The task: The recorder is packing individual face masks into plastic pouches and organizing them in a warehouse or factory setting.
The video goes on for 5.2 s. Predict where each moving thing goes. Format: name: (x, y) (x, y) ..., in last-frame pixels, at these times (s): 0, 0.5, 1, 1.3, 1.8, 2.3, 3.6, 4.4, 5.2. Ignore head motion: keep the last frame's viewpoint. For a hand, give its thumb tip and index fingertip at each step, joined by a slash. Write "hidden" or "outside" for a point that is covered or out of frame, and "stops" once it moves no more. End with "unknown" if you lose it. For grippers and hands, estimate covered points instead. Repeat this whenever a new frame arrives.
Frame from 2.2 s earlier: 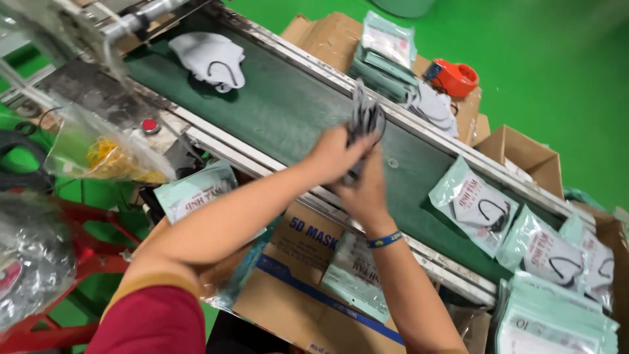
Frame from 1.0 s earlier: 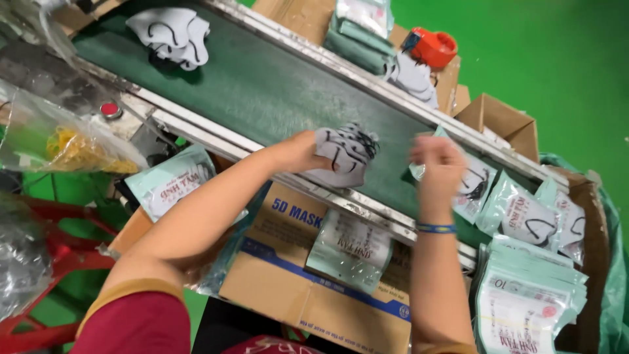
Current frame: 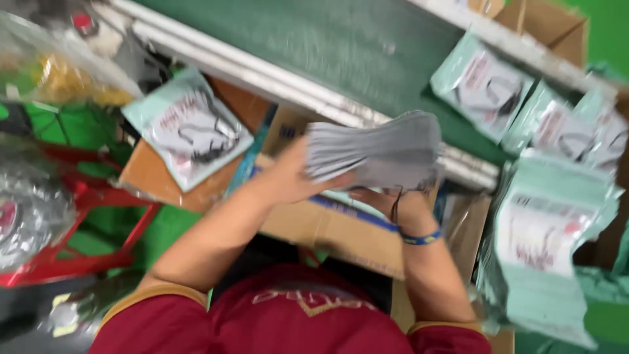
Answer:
stack of grey masks: (378, 152) (331, 262) (327, 224) (331, 208) hidden hidden hidden hidden hidden
stack of grey masks: outside outside outside outside outside outside outside (339, 8) (327, 61)
mint green plastic pouch: (359, 179) (359, 179) (363, 186) (376, 202) (363, 210) (349, 268) (467, 134) (451, 94) (451, 94)
left hand: (349, 181)/(354, 143) (326, 262)/(337, 233) (313, 240)/(327, 221) (336, 214)/(334, 190) (329, 225)/(345, 218) (337, 277)/(334, 259) (430, 124)/(424, 105) (345, 23)/(336, 12) (313, 95)/(320, 29)
right hand: (360, 172)/(364, 151) (359, 214)/(359, 205) (371, 211)/(358, 203) (348, 212)/(354, 188) (329, 261)/(327, 236) (365, 262)/(359, 254) (532, 270)/(607, 257) (299, 75)/(351, 15) (332, 100)/(335, 58)

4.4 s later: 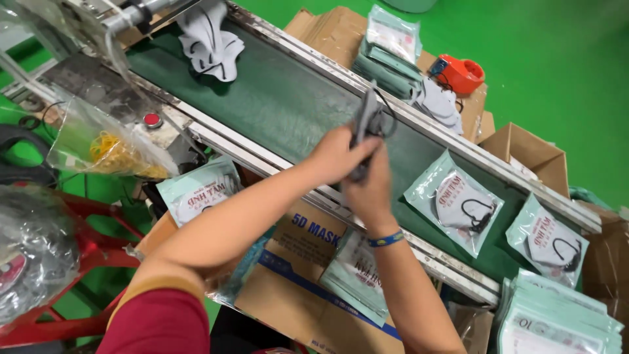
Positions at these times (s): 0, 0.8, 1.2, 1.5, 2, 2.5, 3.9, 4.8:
stack of grey masks: (367, 128) (350, 161) (367, 166) (378, 248) (315, 326) outside hidden hidden
mint green plastic pouch: (356, 275) (356, 275) (356, 275) (356, 275) (356, 275) (365, 280) outside outside
left hand: (370, 138)/(362, 128) (334, 187)/(347, 137) (348, 184)/(354, 149) (352, 263)/(359, 226) (304, 329)/(318, 305) (330, 343)/(337, 328) outside outside/(308, 353)
right hand: (330, 174)/(377, 136) (351, 193)/(356, 158) (355, 187)/(359, 173) (354, 263)/(361, 230) (360, 308)/(361, 294) (372, 282)/(364, 274) outside (380, 346)/(375, 341)

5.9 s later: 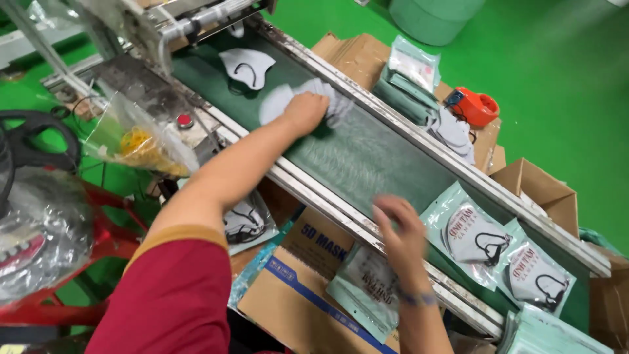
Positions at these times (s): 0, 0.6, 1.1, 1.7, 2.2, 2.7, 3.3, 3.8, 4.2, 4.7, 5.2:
stack of grey masks: (307, 103) (366, 162) (366, 176) (334, 294) outside (334, 313) hidden hidden hidden hidden hidden
mint green plastic pouch: (366, 290) (366, 290) (366, 290) (366, 290) (367, 275) (393, 312) outside outside outside (427, 295) (482, 204)
filled mask pouch: (246, 221) (246, 221) (246, 221) (246, 221) (246, 221) (246, 221) (246, 221) (246, 221) (246, 221) (246, 221) (212, 206)
left hand: (322, 114)/(321, 109) (349, 191)/(366, 134) (347, 193)/(352, 149) (308, 294)/(322, 275) outside/(338, 325) (330, 306)/(338, 292) outside outside outside (390, 285)/(389, 271) (180, 191)/(159, 195)
right hand: (376, 212)/(376, 204) (361, 180)/(379, 155) (362, 198)/(375, 166) (361, 297)/(362, 274) (364, 295)/(366, 281) (360, 315)/(368, 288) outside outside outside (387, 338)/(384, 339) (287, 265)/(287, 260)

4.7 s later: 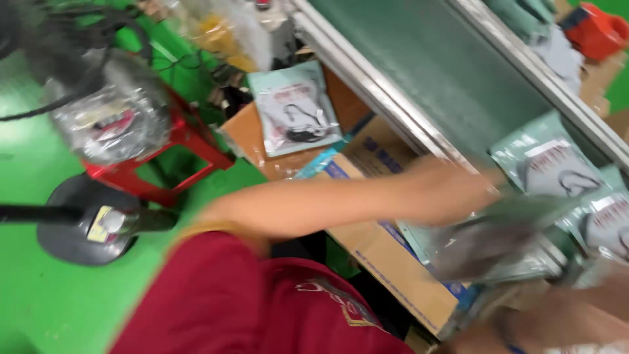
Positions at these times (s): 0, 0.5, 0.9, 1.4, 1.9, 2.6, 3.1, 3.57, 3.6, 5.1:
mint green plastic pouch: (496, 236) (607, 157) stops
filled mask pouch: (294, 108) (304, 103) (352, 196) (396, 260) (402, 264) (404, 268) (405, 262) (411, 270) (411, 270) (580, 173)
left hand: (491, 199)/(490, 188) (276, 80)/(256, 80) (331, 174)/(338, 165) (398, 253)/(414, 229) (413, 262)/(420, 258) (406, 260)/(410, 254) (399, 256)/(400, 250) (393, 252)/(387, 241) (392, 250)/(385, 240) (455, 91)/(496, 31)
right hand: (467, 247)/(462, 248) (376, 165)/(375, 161) (391, 196)/(392, 187) (421, 264)/(424, 258) (414, 266)/(421, 258) (419, 266)/(422, 259) (426, 264)/(425, 255) (464, 279)/(463, 273) (466, 280)/(465, 274) (612, 291)/(625, 280)

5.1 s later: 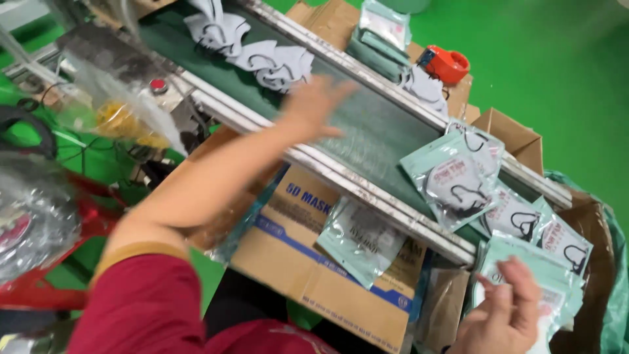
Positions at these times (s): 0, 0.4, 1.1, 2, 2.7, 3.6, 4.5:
stack of grey masks: (278, 66) (310, 78) (295, 239) (300, 264) (290, 256) (330, 269) hidden
mint green plastic pouch: (362, 239) (362, 239) (362, 239) (362, 239) (362, 239) (375, 277) (315, 330)
left hand: (340, 135)/(354, 83) (302, 93)/(300, 87) (284, 262)/(290, 203) (289, 274)/(297, 234) (278, 266)/(281, 233) (322, 262)/(323, 249) (337, 344)/(336, 333)
right hand: (501, 284)/(505, 272) (354, 202)/(358, 190) (288, 257)/(309, 217) (300, 279)/(308, 243) (355, 264)/(355, 259) (371, 260)/(364, 249) (332, 341)/(335, 301)

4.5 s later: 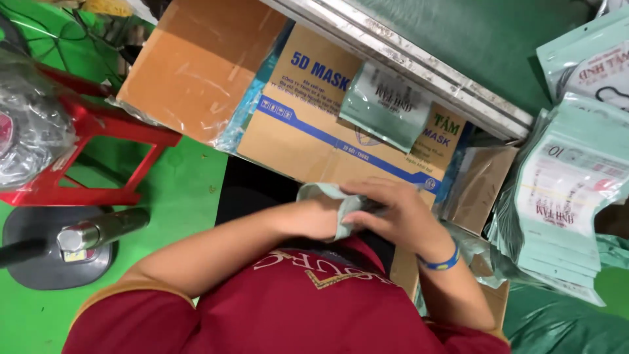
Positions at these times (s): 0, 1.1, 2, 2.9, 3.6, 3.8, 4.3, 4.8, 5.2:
stack of grey masks: hidden hidden hidden outside outside (390, 32) (350, 151) (368, 168) (340, 177)
mint green plastic pouch: (332, 209) (375, 213) (377, 213) outside stops
left hand: (357, 224)/(356, 214) (347, 210)/(347, 203) (337, 206)/(332, 191) (312, 107)/(310, 90) outside (362, 92)/(361, 56) (336, 174)/(343, 113) (333, 168)/(338, 142) (321, 178)/(335, 160)
right hand: (351, 221)/(353, 181) (403, 202)/(401, 200) (415, 200)/(410, 197) outside (356, 78)/(403, 12) (346, 112)/(387, 63) (341, 164)/(355, 130) (362, 169)/(360, 151) (397, 133)/(394, 124)

